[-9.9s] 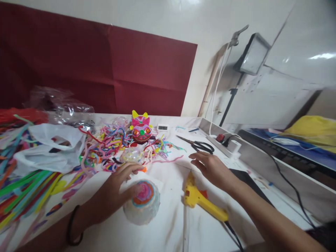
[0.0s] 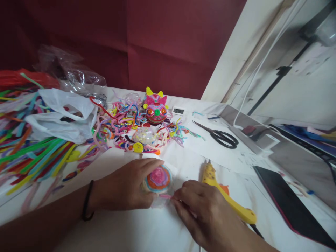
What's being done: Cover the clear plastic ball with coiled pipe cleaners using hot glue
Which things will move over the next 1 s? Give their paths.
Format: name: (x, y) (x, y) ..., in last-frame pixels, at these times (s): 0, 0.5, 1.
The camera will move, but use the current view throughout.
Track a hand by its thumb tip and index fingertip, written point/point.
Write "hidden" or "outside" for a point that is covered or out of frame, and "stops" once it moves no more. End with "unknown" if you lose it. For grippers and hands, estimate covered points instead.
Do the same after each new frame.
right hand: (177, 199)/(178, 213) (176, 198)/(173, 209) (174, 194)/(174, 206)

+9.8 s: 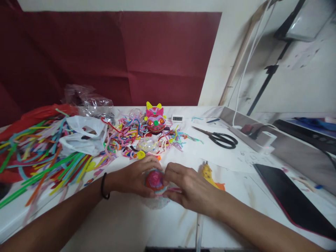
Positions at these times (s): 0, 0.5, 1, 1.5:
pink pipe cleaner: (174, 190) (175, 191) (170, 187) (184, 193)
left hand: (159, 197)/(164, 177) (156, 194)/(165, 182) (151, 193)/(164, 178) (151, 192)/(165, 174)
right hand: (165, 194)/(164, 188) (166, 193)/(164, 188) (171, 187)/(169, 190) (227, 216)/(214, 201)

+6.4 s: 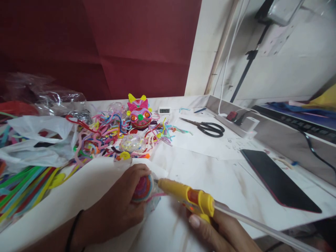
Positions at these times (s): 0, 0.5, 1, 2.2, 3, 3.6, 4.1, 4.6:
pink pipe cleaner: (162, 195) (155, 197) (160, 195) (170, 198) (158, 183) (154, 178) hidden hidden
yellow hot glue gun: (192, 198) (192, 199) (192, 200) (205, 167) stops
left hand: (135, 202)/(152, 176) (136, 202)/(153, 176) (136, 201)/(151, 175) (138, 204)/(152, 179) (136, 205)/(151, 184) (135, 206)/(152, 178) unknown

